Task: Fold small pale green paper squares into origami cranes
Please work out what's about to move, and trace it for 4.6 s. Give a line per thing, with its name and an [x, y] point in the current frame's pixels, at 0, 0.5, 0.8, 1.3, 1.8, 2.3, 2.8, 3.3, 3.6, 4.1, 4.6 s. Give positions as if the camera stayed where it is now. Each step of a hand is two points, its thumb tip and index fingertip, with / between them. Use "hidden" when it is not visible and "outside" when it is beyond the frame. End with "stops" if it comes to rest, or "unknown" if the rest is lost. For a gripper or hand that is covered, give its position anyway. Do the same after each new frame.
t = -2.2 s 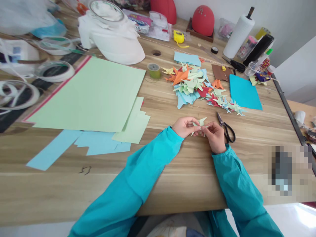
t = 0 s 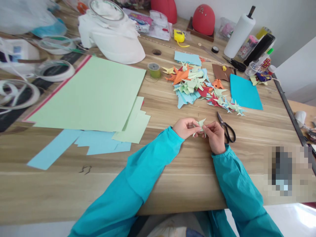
left hand: [204, 130]/[200, 129] [204, 130]/[200, 127] [204, 130]/[200, 127] [204, 130]/[200, 125] [205, 131]/[202, 126] [205, 129]/[201, 124] [204, 128]/[201, 122] [205, 128]/[202, 125] [206, 131]/[202, 126] [202, 129]/[202, 124] [201, 128]/[204, 122]
right hand: [203, 126]/[207, 129] [203, 127]/[207, 128] [201, 129]/[204, 126] [201, 129]/[205, 125] [203, 129]/[207, 122] [204, 128]/[207, 122] [205, 129]/[206, 122] [205, 128]/[206, 122] [203, 131]/[203, 123] [205, 129]/[207, 124] [206, 127]/[208, 120]

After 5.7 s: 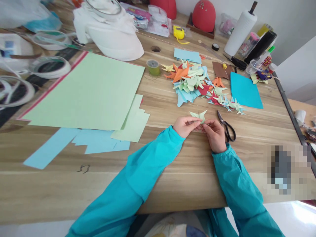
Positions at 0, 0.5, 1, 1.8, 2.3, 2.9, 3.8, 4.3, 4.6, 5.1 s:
left hand: [203, 123]/[203, 121] [202, 125]/[200, 119] [203, 124]/[202, 121] [203, 124]/[203, 122] [202, 122]/[204, 121] [203, 125]/[203, 122] [204, 126]/[202, 122] [203, 127]/[203, 122] [204, 128]/[197, 122] [205, 129]/[196, 123]

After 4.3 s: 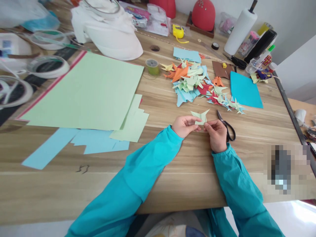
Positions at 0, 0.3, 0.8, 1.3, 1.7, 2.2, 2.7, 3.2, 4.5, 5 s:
left hand: [202, 127]/[202, 122] [204, 128]/[197, 122] [205, 129]/[195, 123] [204, 127]/[197, 122] [204, 127]/[197, 121] [204, 128]/[196, 121] [205, 127]/[195, 121] [203, 122]/[195, 118] [203, 124]/[200, 118] [200, 123]/[195, 108]
right hand: [205, 124]/[208, 124] [205, 124]/[207, 125] [202, 126]/[206, 125] [204, 125]/[208, 123] [202, 126]/[206, 122] [203, 126]/[206, 122] [202, 128]/[205, 125] [206, 124]/[206, 119] stops

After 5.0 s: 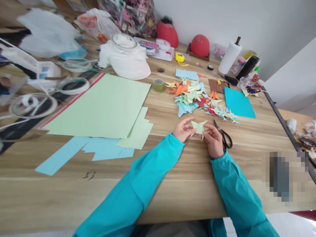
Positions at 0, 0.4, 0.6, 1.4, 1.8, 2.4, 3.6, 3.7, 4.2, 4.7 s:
pale green origami figure: [199, 128] [199, 127] [200, 129] [198, 130] [198, 131] [189, 137] [193, 141] [192, 140] stops
left hand: [199, 130]/[194, 118] [199, 130]/[194, 120] [201, 131]/[195, 121] [201, 133]/[197, 125] [200, 132]/[198, 123] [191, 139]/[187, 131] [191, 144]/[193, 140] stops
right hand: [204, 133]/[205, 126] [206, 130]/[203, 131] [206, 129]/[203, 134] [203, 129]/[200, 136] [202, 129]/[201, 135] [192, 149]/[192, 139] [194, 147]/[197, 138] [194, 145]/[199, 138] [195, 144]/[198, 141] [194, 143]/[198, 140]

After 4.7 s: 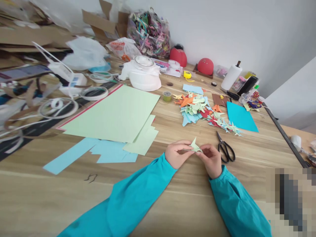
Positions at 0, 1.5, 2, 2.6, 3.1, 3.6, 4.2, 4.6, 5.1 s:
right hand: [196, 153]/[200, 150] [197, 151]/[199, 151] [196, 152]/[198, 152] [196, 151]/[198, 153] [199, 150]/[199, 160] [200, 150]/[199, 147] [198, 151]/[201, 149] [197, 151]/[198, 153] [194, 154]/[194, 155]

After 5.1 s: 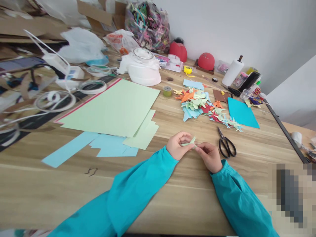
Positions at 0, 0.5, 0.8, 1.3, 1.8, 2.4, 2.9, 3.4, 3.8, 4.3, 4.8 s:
pale green origami figure: [192, 142] [193, 143] [193, 143] [193, 144] [194, 144] [195, 143] [195, 141] [195, 143] [199, 156] [199, 157] [198, 158]
left hand: [197, 146]/[192, 139] [196, 144]/[194, 141] [196, 144]/[194, 142] [198, 146]/[195, 143] [197, 147]/[195, 142] [198, 145]/[195, 143] [195, 141]/[192, 140] [198, 143]/[195, 142] [201, 154]/[199, 154] stops
right hand: [196, 148]/[195, 150] [196, 150]/[197, 147] [198, 147]/[198, 148] [197, 149]/[197, 149] [197, 149]/[198, 151] [200, 147]/[199, 151] [204, 144]/[199, 149] [202, 145]/[201, 152] [198, 150]/[197, 149] [198, 149]/[198, 152] [198, 148]/[200, 154]

